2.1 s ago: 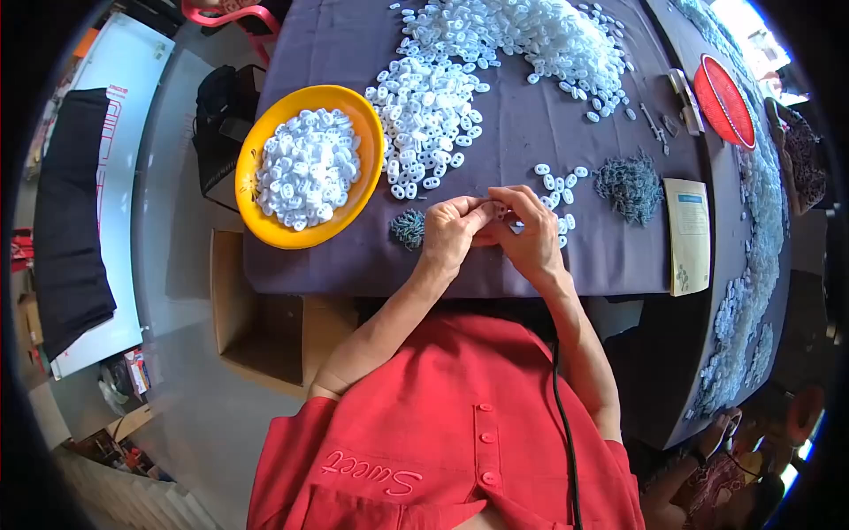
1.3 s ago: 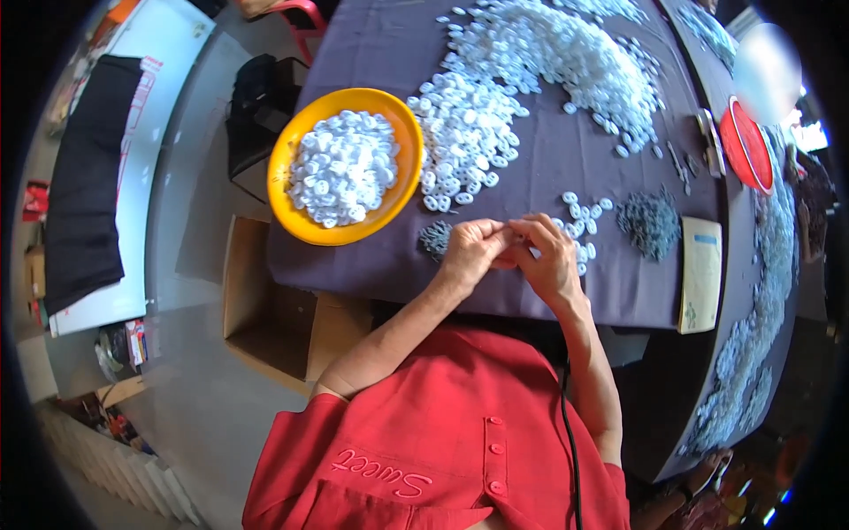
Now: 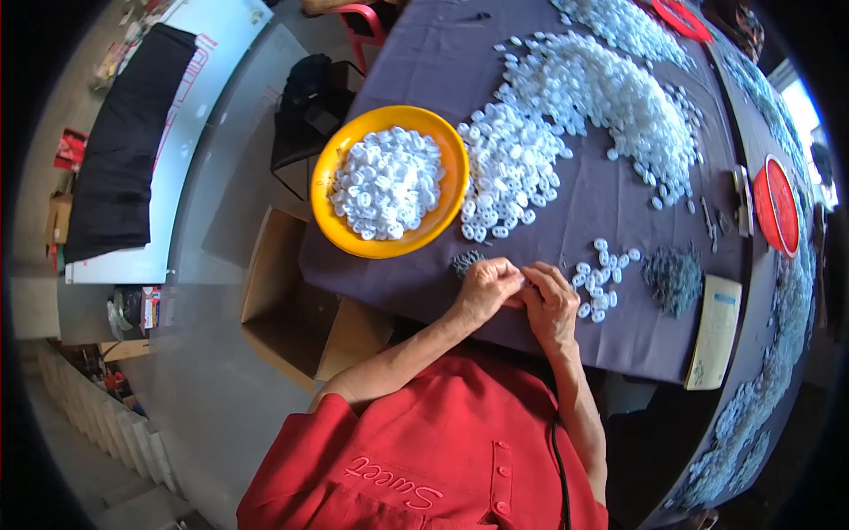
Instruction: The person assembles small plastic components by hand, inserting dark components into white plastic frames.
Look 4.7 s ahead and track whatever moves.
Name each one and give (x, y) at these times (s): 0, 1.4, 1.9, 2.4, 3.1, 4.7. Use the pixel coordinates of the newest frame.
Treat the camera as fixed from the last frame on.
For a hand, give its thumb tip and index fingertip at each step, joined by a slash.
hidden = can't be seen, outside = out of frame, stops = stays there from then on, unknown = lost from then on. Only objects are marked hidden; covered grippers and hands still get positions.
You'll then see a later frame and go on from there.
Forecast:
white oval plastic frame: hidden (426, 216) (408, 213) hidden hidden hidden
left hand: (521, 273)/(522, 282) (417, 212)/(422, 212) (403, 210)/(401, 208) (409, 203)/(400, 204) (552, 273)/(548, 271) (622, 174)/(623, 166)
right hand: (529, 283)/(528, 267) (638, 276)/(637, 270) (621, 258)/(619, 253) (624, 259)/(628, 259) (640, 295)/(647, 287) (636, 299)/(638, 294)

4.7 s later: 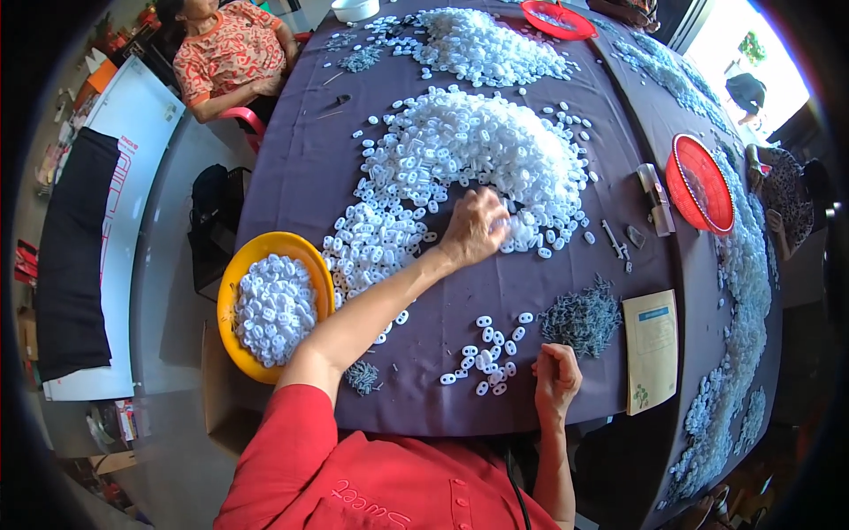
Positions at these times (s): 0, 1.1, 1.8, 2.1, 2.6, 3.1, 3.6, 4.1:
left hand: (504, 230)/(504, 220) (486, 217)/(482, 206) (445, 179)/(446, 176) (442, 171)/(443, 164) (487, 240)/(493, 235) (486, 270)/(505, 258) (462, 245)/(466, 234) (463, 253)/(459, 248)

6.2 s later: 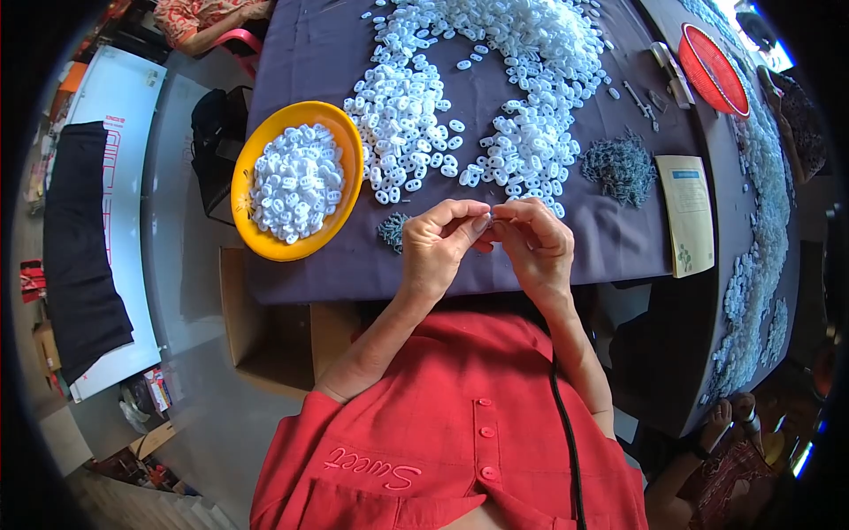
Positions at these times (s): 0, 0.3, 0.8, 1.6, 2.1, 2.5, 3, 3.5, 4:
white oval plastic frame: hidden hidden hidden (484, 176) (499, 202) (504, 205) (507, 208) (489, 211) (480, 212)
small white plastic insert: (488, 215) (488, 232) (472, 242) (468, 232) (477, 215) (480, 214) (480, 217) (477, 216) hidden
left hand: (484, 214)/(488, 210) (485, 236)/(488, 233) (468, 242)/(469, 235) (464, 232)/(462, 227) (469, 218)/(469, 210) stops
right hand: (500, 224)/(498, 215) (495, 242)/(498, 231) (502, 253)/(500, 244) (490, 187)/(495, 179) (504, 207)/(502, 193) (506, 211)/(503, 196) (505, 211)/(495, 200) (492, 212)/(488, 197) (484, 219)/(483, 207)

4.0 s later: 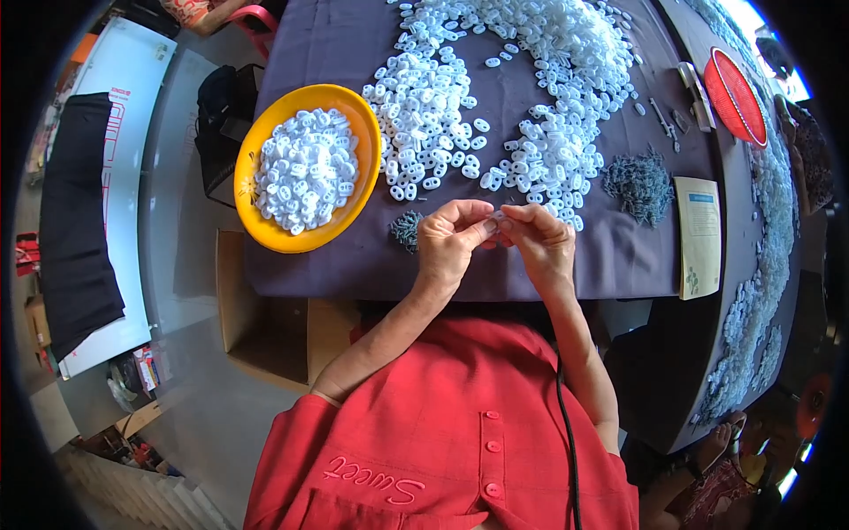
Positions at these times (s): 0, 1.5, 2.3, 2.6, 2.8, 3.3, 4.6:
white oval plastic frame: (499, 217) (510, 222) (502, 231) (503, 234) (502, 234) (501, 229) (324, 176)
left hand: (493, 220)/(492, 211) (501, 211)/(503, 210) (495, 225)/(497, 226) (495, 226)/(497, 227) (493, 226)/(495, 227) (490, 220)/(493, 218) (316, 176)/(317, 170)
right hand: (502, 225)/(502, 213) (506, 232)/(508, 208) (500, 241)/(503, 223) (500, 241)/(502, 224) (501, 239)/(502, 224) (503, 239)/(506, 217) (607, 201)/(607, 189)

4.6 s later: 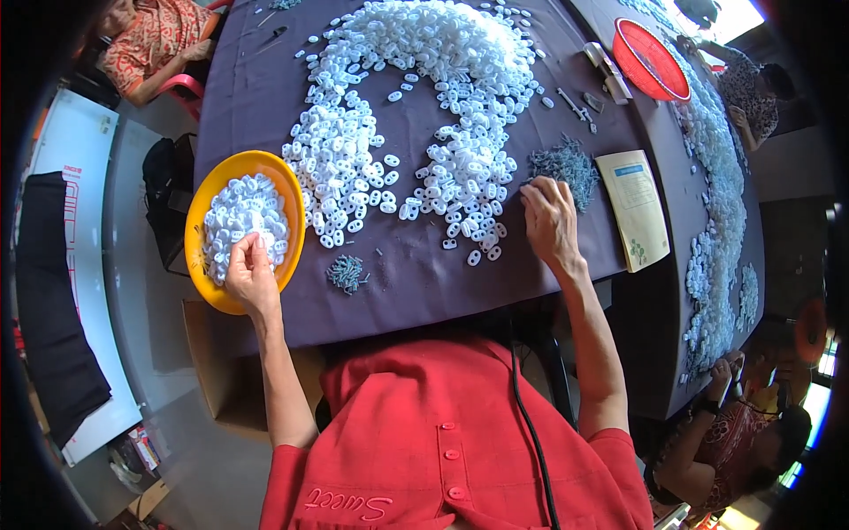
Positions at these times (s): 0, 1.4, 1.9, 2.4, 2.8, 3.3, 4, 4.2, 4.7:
small white plastic insert: hidden hidden hidden hidden (349, 219) (346, 258) (349, 261) (350, 260) (337, 266)
left hand: (255, 239)/(255, 233) (387, 211)/(387, 203) (389, 181)/(388, 178) (420, 174)/(417, 173) (349, 219)/(350, 222) (343, 261)/(347, 262) (348, 265)/(350, 265) (347, 265)/(350, 264) (337, 270)/(340, 267)
right hand: (529, 200)/(527, 189) (533, 195)/(542, 205) (511, 233)/(516, 235) (512, 236)/(514, 235) (451, 256)/(446, 251) (398, 258)/(386, 255) (376, 255)/(360, 251) (369, 252)/(357, 250) (340, 251)/(336, 250)

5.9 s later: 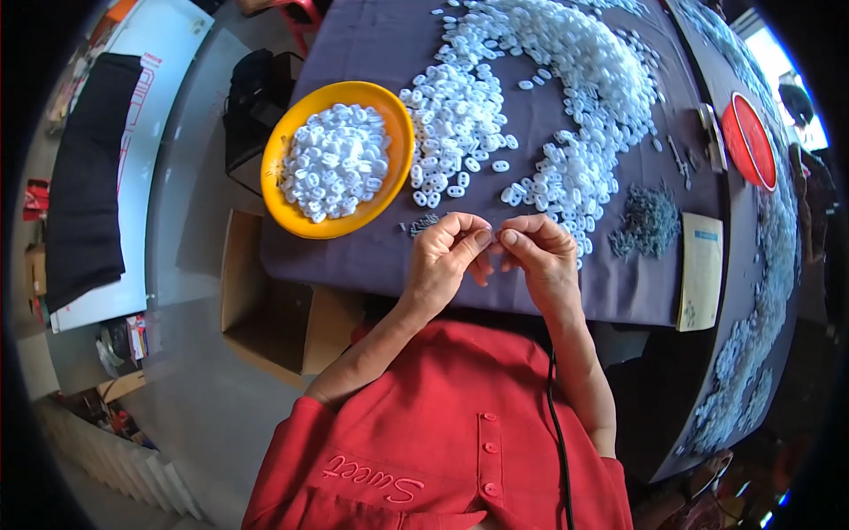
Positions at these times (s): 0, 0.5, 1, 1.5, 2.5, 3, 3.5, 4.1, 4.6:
small white plastic insert: (492, 233) (499, 237) (510, 254) (519, 259) (513, 258) (514, 257) (516, 256) (508, 248) (496, 248)
left hand: (488, 230)/(490, 234) (495, 234)/(499, 237) (506, 249)/(509, 252) (515, 255)/(517, 257) (507, 252)/(509, 253) (508, 252)/(511, 254) (514, 253)/(517, 257) (501, 244)/(504, 246) (491, 244)/(492, 243)
right hand: (510, 231)/(506, 226) (508, 240)/(507, 237) (515, 255)/(513, 254) (537, 271)/(538, 265) (623, 257)/(624, 256) (616, 255)/(618, 249) (538, 262)/(535, 255) (523, 258)/(520, 251) (522, 198)/(513, 186)

